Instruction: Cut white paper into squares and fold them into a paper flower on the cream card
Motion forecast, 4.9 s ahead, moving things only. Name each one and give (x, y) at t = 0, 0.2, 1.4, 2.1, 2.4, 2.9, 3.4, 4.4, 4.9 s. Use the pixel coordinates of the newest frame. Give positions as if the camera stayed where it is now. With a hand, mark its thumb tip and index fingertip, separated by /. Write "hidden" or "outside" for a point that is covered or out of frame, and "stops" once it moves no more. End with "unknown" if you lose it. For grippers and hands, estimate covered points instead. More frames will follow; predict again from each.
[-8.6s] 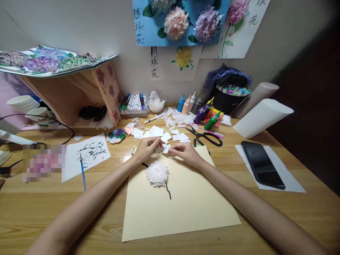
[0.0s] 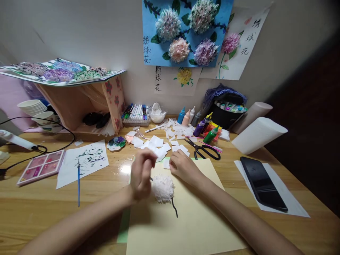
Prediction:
right hand: (173, 163)/(171, 166) (172, 163)/(171, 165) (168, 161)/(168, 161) (167, 161)/(166, 162) (167, 162)/(166, 163) (167, 162)/(167, 162) (168, 162)/(168, 163) (169, 158)/(169, 162) (170, 159)/(170, 159)

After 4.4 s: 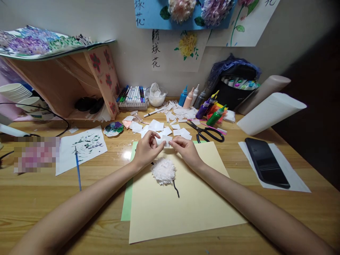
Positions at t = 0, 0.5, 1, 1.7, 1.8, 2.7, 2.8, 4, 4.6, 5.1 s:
left hand: (165, 142)/(160, 139) (166, 145)/(163, 146) (165, 146)/(164, 143) (165, 145)/(163, 148) (165, 145)/(163, 148) (165, 147)/(165, 147) (166, 148)/(166, 147) (163, 141)/(161, 145) (166, 143)/(166, 144) (166, 144)/(167, 144)

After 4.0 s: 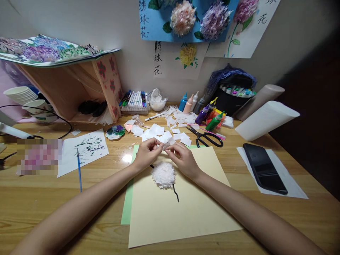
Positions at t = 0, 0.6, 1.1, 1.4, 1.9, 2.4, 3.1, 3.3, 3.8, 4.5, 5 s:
left hand: (164, 145)/(162, 149) (166, 147)/(166, 148) (166, 148)/(167, 148) (166, 148)/(167, 148) (166, 148)/(166, 149) (166, 149)/(166, 148) (165, 148)/(165, 149) (160, 140)/(158, 142) (159, 143)/(158, 145) (166, 148)/(166, 150) (166, 148)/(165, 151)
right hand: (169, 150)/(167, 153) (169, 149)/(168, 154) (169, 151)/(170, 156) (169, 151)/(170, 155) (169, 151)/(170, 156) (169, 149)/(168, 151) (169, 150)/(169, 152) (170, 150)/(174, 152) (176, 145)/(178, 148) (170, 149)/(170, 149) (168, 150)/(170, 149)

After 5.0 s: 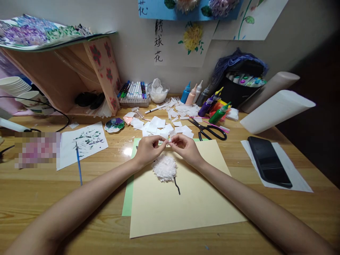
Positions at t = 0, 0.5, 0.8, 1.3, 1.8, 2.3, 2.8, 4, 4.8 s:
small white paper square: (168, 142) (169, 141) (170, 142) (166, 139) (171, 136) (170, 135) (170, 137) hidden hidden
left hand: (167, 142)/(166, 145) (167, 142)/(166, 145) (169, 143)/(168, 145) (159, 133)/(158, 138) (162, 139)/(162, 139) (163, 139)/(165, 138) (166, 142)/(170, 141) (162, 139)/(168, 136) (158, 138)/(149, 117)
right hand: (170, 143)/(171, 142) (170, 143)/(170, 142) (170, 143)/(171, 144) (173, 143)/(177, 144) (178, 140)/(179, 141) (176, 137)/(174, 136) (174, 141)/(169, 134) (179, 128)/(177, 117) (192, 114)/(190, 106)

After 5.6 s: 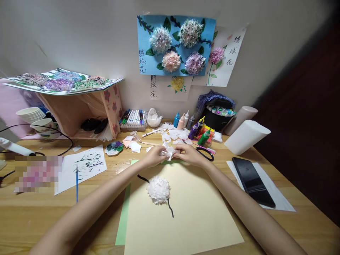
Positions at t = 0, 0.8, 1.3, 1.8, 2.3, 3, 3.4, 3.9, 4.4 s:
pile of white paper squares: (168, 152) (156, 158) (155, 163) (162, 158) (163, 158) (166, 164) stops
left hand: (168, 157)/(168, 156) (132, 138)/(131, 139) (128, 131)/(129, 132) (155, 145)/(157, 143) (158, 147)/(159, 145) (163, 152)/(161, 146) (165, 155)/(164, 150) (165, 153)/(162, 156) (165, 155)/(164, 153)
right hand: (173, 155)/(174, 156) (157, 159)/(154, 153) (133, 150)/(132, 145) (164, 152)/(164, 147) (167, 156)/(168, 158) (166, 155)/(167, 159) (167, 154)/(164, 157) stops

